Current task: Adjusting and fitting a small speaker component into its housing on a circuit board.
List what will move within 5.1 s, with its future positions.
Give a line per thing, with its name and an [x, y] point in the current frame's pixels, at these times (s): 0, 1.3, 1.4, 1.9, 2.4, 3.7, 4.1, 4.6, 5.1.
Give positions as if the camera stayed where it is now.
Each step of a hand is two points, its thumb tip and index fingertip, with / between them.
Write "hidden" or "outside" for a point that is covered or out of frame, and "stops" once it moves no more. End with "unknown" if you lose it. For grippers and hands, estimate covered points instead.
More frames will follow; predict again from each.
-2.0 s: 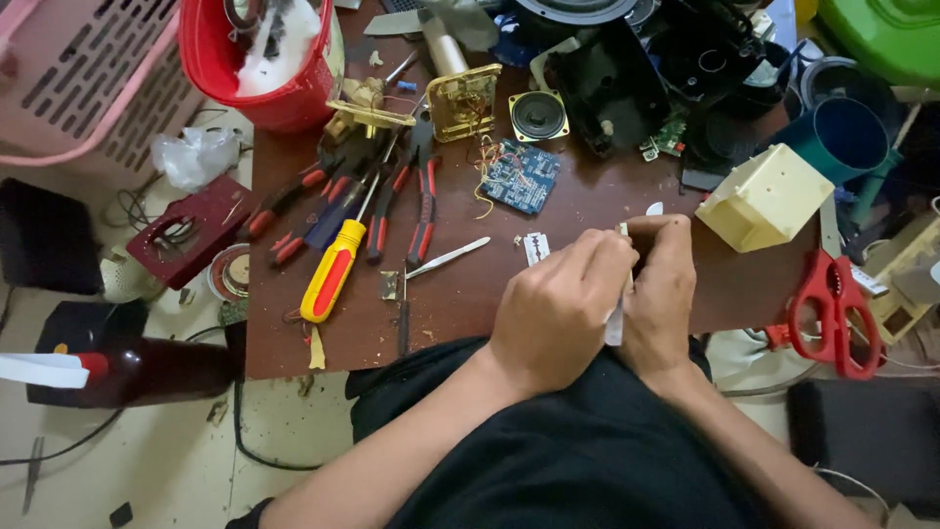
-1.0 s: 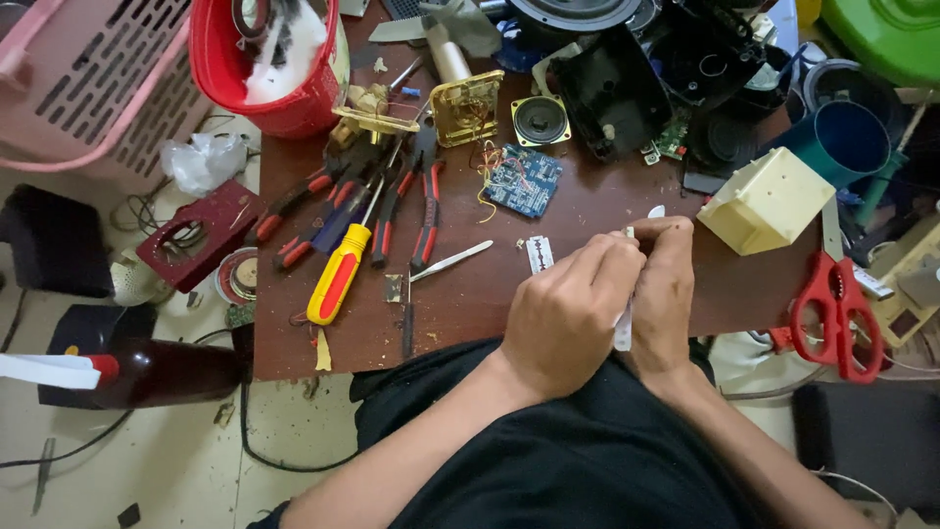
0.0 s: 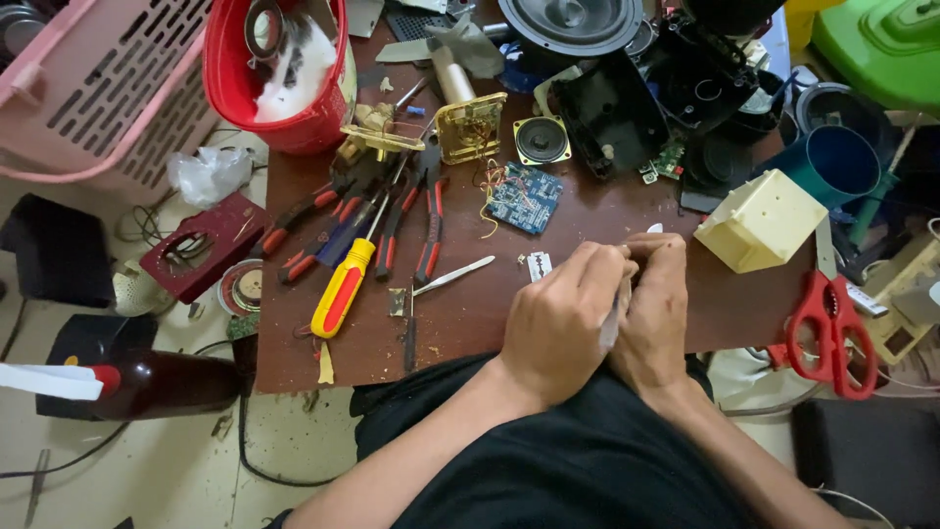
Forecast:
thin flat metal file: [609, 320] [607, 326] [612, 325] [614, 322] [606, 318] [601, 313] [601, 299] stops

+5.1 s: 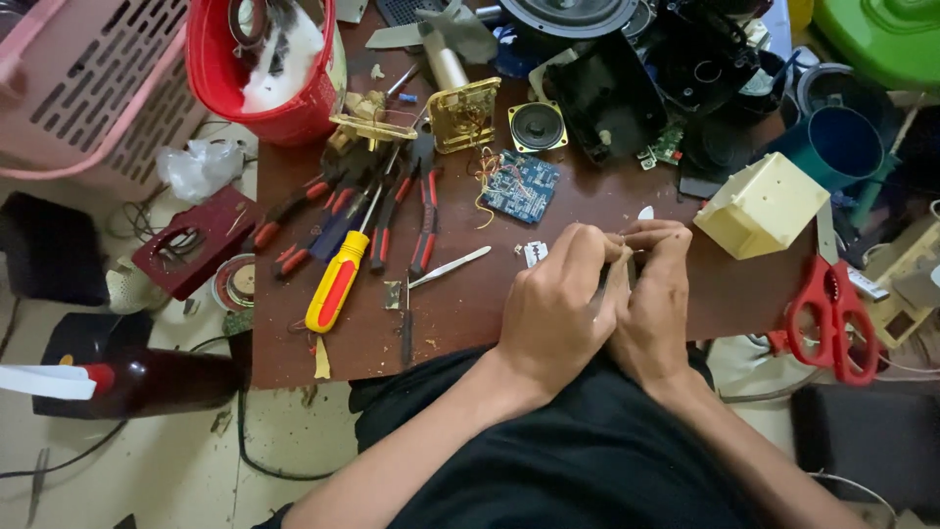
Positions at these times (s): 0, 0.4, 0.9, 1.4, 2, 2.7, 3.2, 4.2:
cream square speaker frame: [624, 262] [623, 259] [628, 255] [615, 254] [618, 254] [613, 254] [592, 252] [579, 255]
thin flat metal file: [601, 288] [597, 288] [604, 298] [476, 229] [470, 227] [463, 225] stops
double-edged razor blade: [536, 256] [536, 256] [536, 256] [536, 256] [536, 256] [536, 256] [543, 286] [549, 228]
left hand: [621, 256]/[611, 261] [616, 256]/[608, 261] [623, 258]/[616, 264] [523, 198]/[506, 211] [499, 163]/[520, 220] [528, 272]/[536, 250] [527, 274]/[520, 254] [549, 227]/[557, 225]
right hand: [622, 248]/[628, 242] [625, 250]/[633, 240] [629, 246]/[633, 237] [627, 242]/[639, 232] [629, 235]/[638, 226] [642, 235]/[647, 217] [582, 250]/[609, 216] [555, 294]/[569, 218]

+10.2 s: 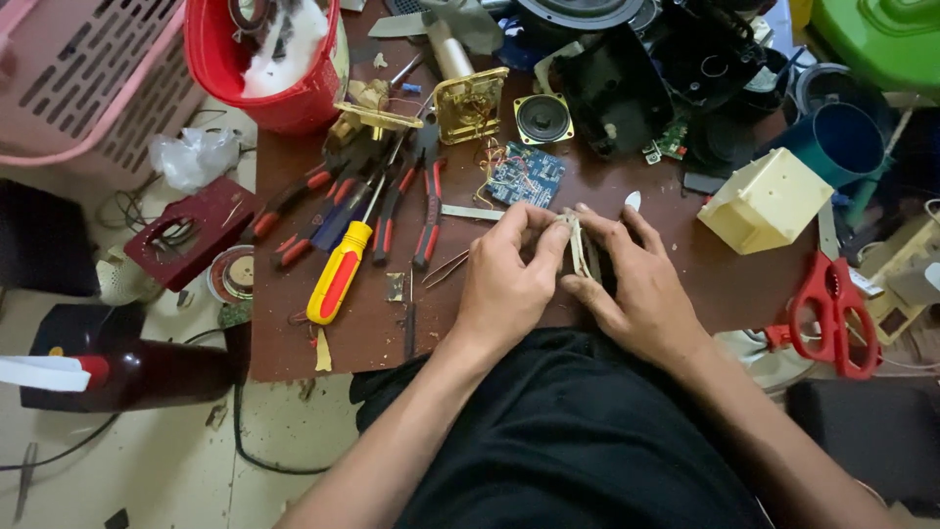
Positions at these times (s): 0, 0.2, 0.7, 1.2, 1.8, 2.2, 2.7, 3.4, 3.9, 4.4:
double-edged razor blade: [567, 219] [565, 226] [574, 227] [575, 220] [578, 234] [576, 220] [571, 216] [576, 217] stops

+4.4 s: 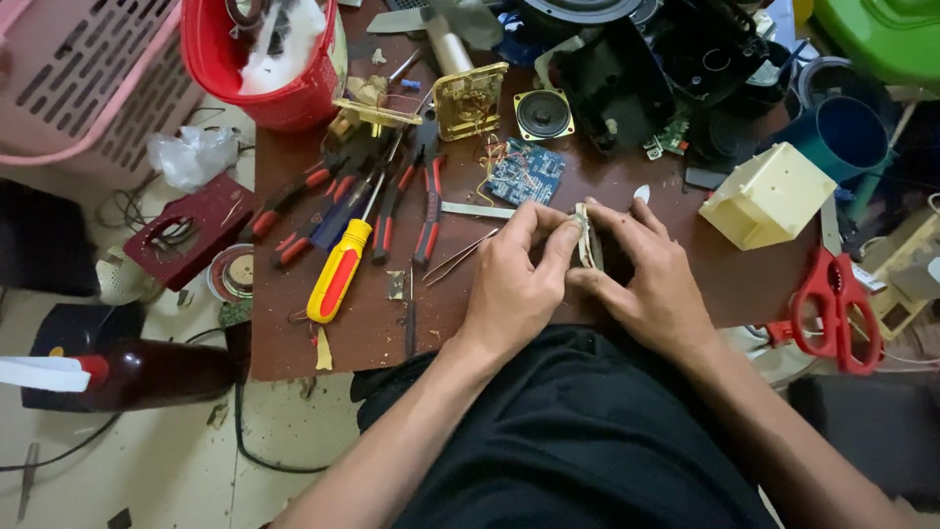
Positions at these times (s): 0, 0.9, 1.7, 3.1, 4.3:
cream square speaker frame: [587, 240] [590, 239] [582, 244] [620, 245] [617, 253]
left hand: [570, 227]/[569, 232] [573, 221]/[570, 229] [564, 210]/[561, 215] [594, 221]/[594, 229] [592, 234]/[584, 237]
right hand: [566, 280]/[586, 210] [571, 276]/[588, 208] [565, 287]/[580, 215] [609, 240]/[625, 233] [598, 253]/[606, 240]

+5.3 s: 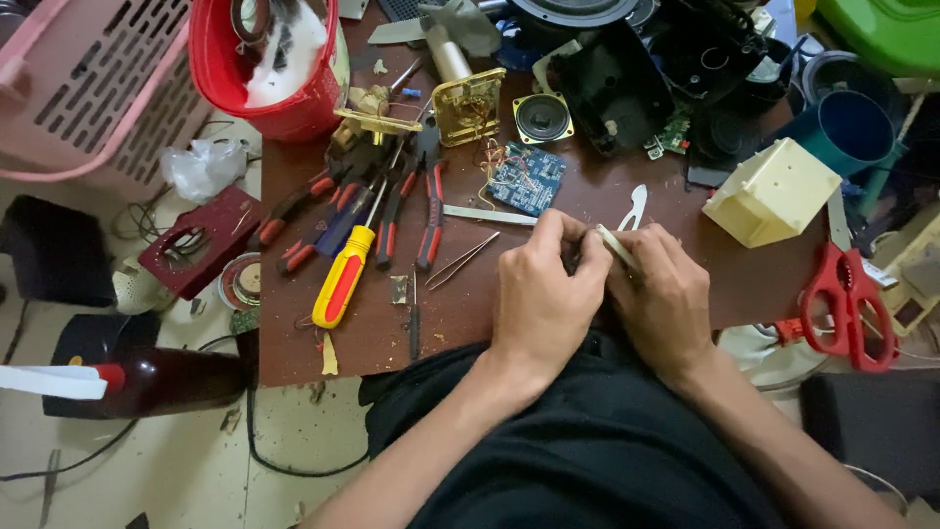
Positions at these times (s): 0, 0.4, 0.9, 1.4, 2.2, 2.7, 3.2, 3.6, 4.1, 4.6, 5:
cream square speaker frame: [617, 248] [619, 250] [618, 251] [618, 250] [620, 248] [613, 237] [611, 236] [597, 237] [590, 235] stops
double-edged razor blade: [600, 231] [603, 233] [601, 231] [599, 229] hidden hidden [528, 199] [538, 209] [554, 217] [556, 211] [560, 207]
left hand: [595, 238]/[587, 244] [606, 239]/[596, 248] [601, 240]/[589, 243] [604, 236]/[592, 241] [604, 231]/[589, 236] [623, 248]/[610, 251] [534, 208]/[536, 208] [538, 214]/[543, 213] [555, 223]/[559, 221] [555, 220]/[555, 223] [559, 215]/[556, 219]
right hand: [608, 252]/[609, 243] [607, 252]/[609, 244] [607, 252]/[607, 246] [606, 254]/[609, 243] [605, 251]/[609, 243] [609, 244]/[612, 244] [577, 252]/[646, 181] [574, 254]/[596, 184] [585, 235]/[580, 194] [573, 240]/[572, 202] [564, 240]/[569, 204]

